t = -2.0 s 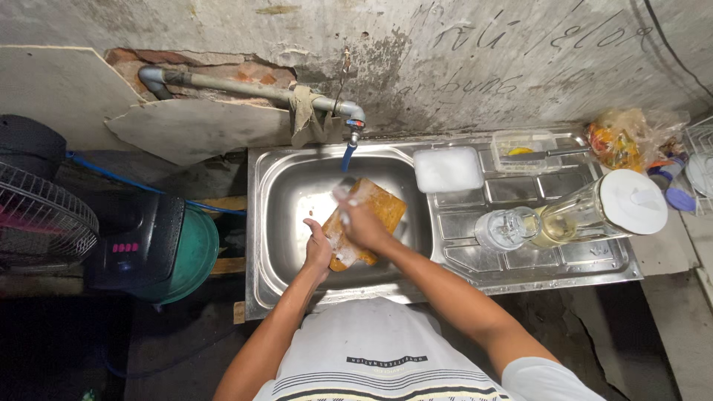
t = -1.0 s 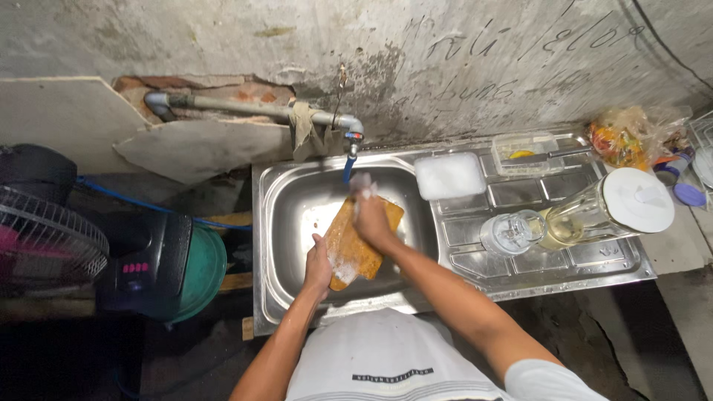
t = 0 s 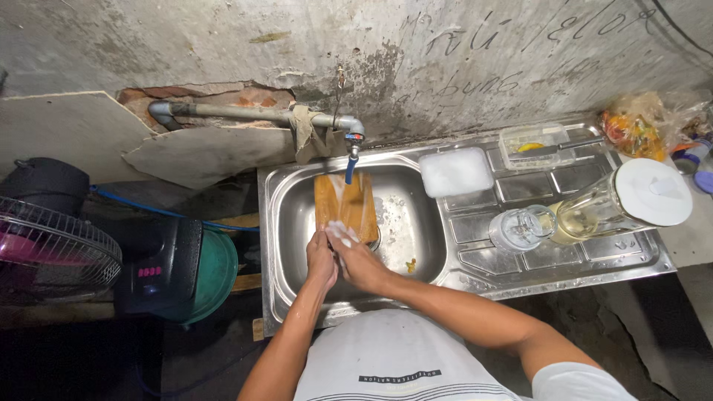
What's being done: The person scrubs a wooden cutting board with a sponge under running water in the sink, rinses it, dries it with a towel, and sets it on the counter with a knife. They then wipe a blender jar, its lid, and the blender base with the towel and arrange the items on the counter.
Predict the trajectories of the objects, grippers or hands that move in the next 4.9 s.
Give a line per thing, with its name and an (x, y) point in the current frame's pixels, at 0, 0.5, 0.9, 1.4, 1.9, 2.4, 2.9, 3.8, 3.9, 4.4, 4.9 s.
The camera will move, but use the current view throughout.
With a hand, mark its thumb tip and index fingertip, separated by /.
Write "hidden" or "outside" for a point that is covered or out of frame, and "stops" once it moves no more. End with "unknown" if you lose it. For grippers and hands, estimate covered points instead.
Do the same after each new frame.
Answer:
wooden cutting board: (344, 209) (337, 204) (344, 209) (354, 220) (382, 235) (374, 232) (360, 238) (377, 234) (374, 233) (364, 227) (370, 221)
yellow sponge: (341, 235) (338, 205) (360, 205) (362, 208) (410, 172) (367, 216) (345, 218) (390, 210) (394, 209) (416, 205) (359, 248)
left hand: (320, 228)/(333, 224) (325, 224)/(334, 218) (331, 225)/(338, 215) (334, 233)/(345, 227) (355, 241)/(365, 240) (353, 236)/(359, 238) (329, 235)/(342, 237) (374, 262)/(362, 251) (374, 271)/(355, 245) (339, 249)/(345, 244) (327, 232)/(351, 227)
right hand: (343, 253)/(328, 228) (339, 229)/(332, 199) (366, 226)/(351, 196) (369, 232)/(353, 204) (400, 188)/(402, 157) (370, 235)/(358, 209) (350, 239)/(334, 213) (395, 198)/(393, 188) (403, 204)/(398, 194) (412, 206)/(412, 183) (349, 261)/(353, 245)

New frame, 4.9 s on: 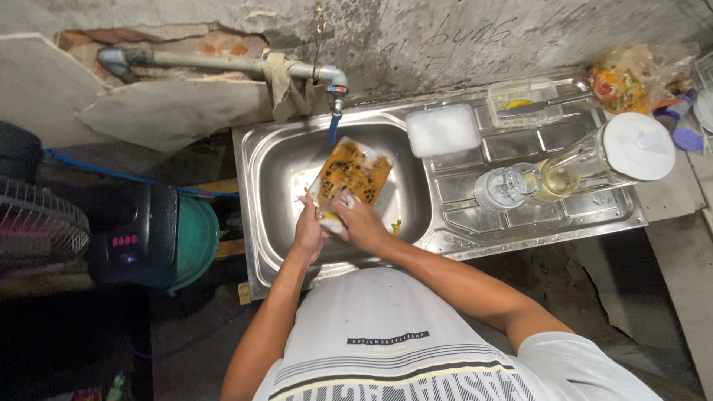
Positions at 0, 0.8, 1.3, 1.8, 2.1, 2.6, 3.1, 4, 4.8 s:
wooden cutting board: (350, 182) (347, 183) (338, 179) (347, 192) (353, 184) (351, 197) (354, 175) (361, 190) (351, 208)
yellow sponge: (338, 211) (335, 200) (338, 196) (375, 149) (324, 209) (365, 150) (335, 202) (346, 178) (358, 153)
left hand: (304, 195)/(330, 189) (300, 205)/(329, 198) (299, 201)/(323, 193) (305, 207)/(325, 199) (297, 200)/(329, 197) (295, 206)/(337, 198) (287, 200)/(329, 193) (325, 201)/(339, 191) (314, 211)/(328, 203)
right hand: (327, 225)/(331, 207) (331, 201)/(331, 196) (332, 190)/(339, 189) (368, 144)/(374, 146) (322, 212)/(328, 198) (352, 146)/(365, 142) (338, 217)/(325, 190) (346, 187)/(339, 165) (356, 162)/(350, 149)

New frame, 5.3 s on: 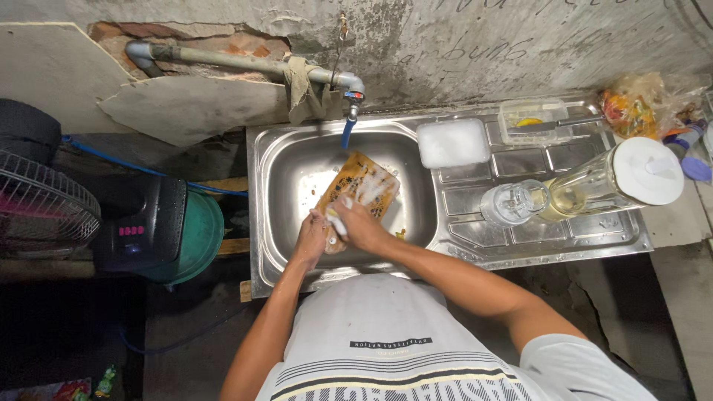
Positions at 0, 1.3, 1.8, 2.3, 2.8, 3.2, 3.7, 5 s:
wooden cutting board: (356, 195) (352, 196) (350, 201) (337, 197) (347, 193) (349, 198) (337, 206) (356, 170)
yellow sponge: (338, 218) (355, 228) (397, 167) (429, 141) (438, 139) stops
left hand: (315, 209)/(335, 215) (308, 205)/(332, 205) (312, 210)/(328, 206) (318, 222)/(321, 214) (315, 183)/(291, 167) (360, 105)/(355, 94) (335, 184)/(339, 162) (347, 178)/(331, 152)
right hand: (341, 229)/(330, 211) (360, 239)/(349, 221) (394, 168)/(395, 155) (399, 153)/(413, 140) (370, 174)/(367, 171) (374, 181)/(372, 179) (355, 180)/(352, 176) (385, 157)/(376, 161)

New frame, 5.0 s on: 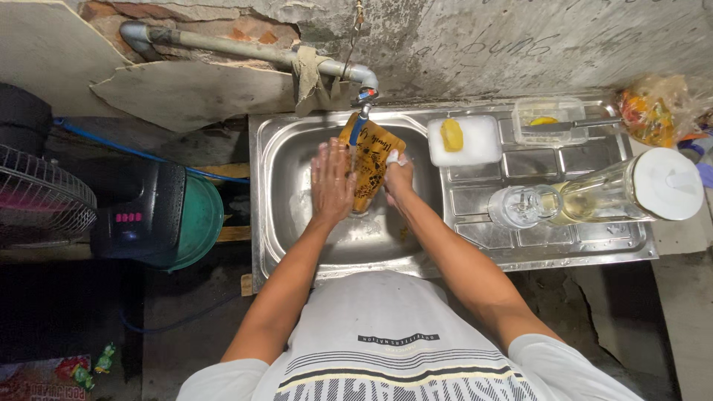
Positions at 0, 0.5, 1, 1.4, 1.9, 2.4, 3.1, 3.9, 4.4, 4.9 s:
wooden cutting board: (363, 162) (332, 178) (336, 192) (335, 194) (343, 185) (336, 189) (340, 195) (353, 174) (346, 184) (329, 189)
left hand: (354, 170)/(340, 142) (317, 188)/(322, 187) (305, 193)/(318, 195) (295, 193)/(315, 196) (298, 192)/(317, 193) (327, 198)/(321, 196) (373, 175)/(358, 149) (377, 180)/(358, 143) (320, 165)/(293, 137) (301, 188)/(309, 189)
right hand: (395, 150)/(385, 153) (346, 168)/(371, 144) (341, 150)/(365, 132) (311, 172)/(316, 142) (315, 214)/(315, 181) (355, 142)/(378, 136) (370, 172)/(353, 178) (374, 159)/(360, 155) (367, 158)/(359, 161) (316, 209)/(305, 181)

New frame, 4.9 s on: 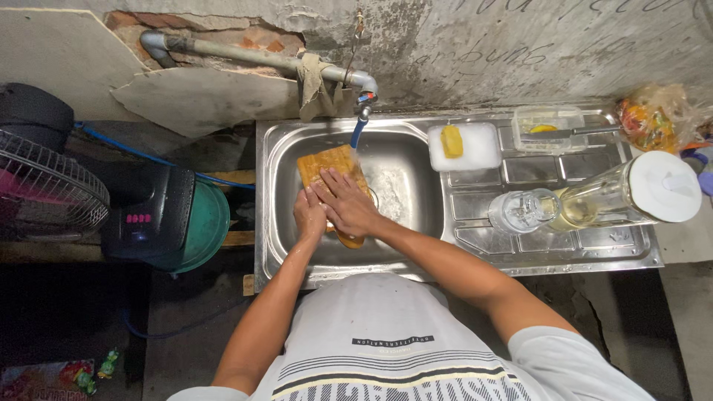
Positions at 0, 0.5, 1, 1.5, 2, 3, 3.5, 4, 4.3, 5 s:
wooden cutting board: (335, 189) (334, 188) (361, 184) (371, 183) (356, 177) (289, 192) (275, 192) (306, 190) (323, 189) (307, 196)
left hand: (309, 188)/(316, 189) (323, 181)/(318, 184) (339, 173)/(332, 174) (366, 151)/(358, 122) (351, 196)/(347, 182) (272, 195)/(280, 198) (254, 199)/(267, 196) (288, 194)/(295, 193) (318, 199)/(315, 193) (300, 205)/(298, 201)
right hand: (323, 207)/(313, 181) (342, 166)/(358, 141) (380, 173)/(372, 166) (387, 175)/(378, 169) (378, 156)/(378, 162) (362, 209)/(366, 197) (307, 225)/(307, 196) (363, 218)/(379, 191) (364, 212)/(365, 199) (361, 209)/(360, 207)

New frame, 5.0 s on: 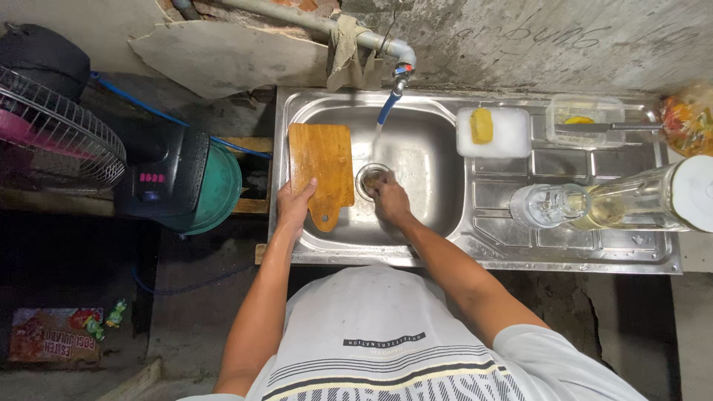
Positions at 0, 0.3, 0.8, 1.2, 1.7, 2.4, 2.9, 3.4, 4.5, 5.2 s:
wooden cutting board: (322, 172) (323, 172) (325, 171) (323, 169) (324, 170) (334, 171) (359, 166) (374, 181) (355, 196) (355, 191)
red and blue tap handle: (403, 69) (403, 69) (403, 69) (403, 69) (403, 69) (403, 69) (403, 69) (403, 69) (396, 69) (380, 58)
left hand: (314, 180)/(313, 175) (315, 180)/(313, 175) (317, 178)/(316, 173) (313, 177)/(315, 174) (313, 177)/(316, 172) (316, 176)/(324, 176) (339, 163)/(350, 170) (358, 175)/(344, 159) (339, 190)/(344, 189) (336, 188)/(342, 188)
right hand: (375, 191)/(374, 188) (388, 180)/(385, 182) (389, 181)/(385, 185) (389, 174)/(384, 175) (375, 201)/(371, 199) (372, 149)/(373, 146) (355, 171)/(362, 143) (388, 165)/(383, 162) (390, 83)/(400, 63) (413, 155)/(406, 168)

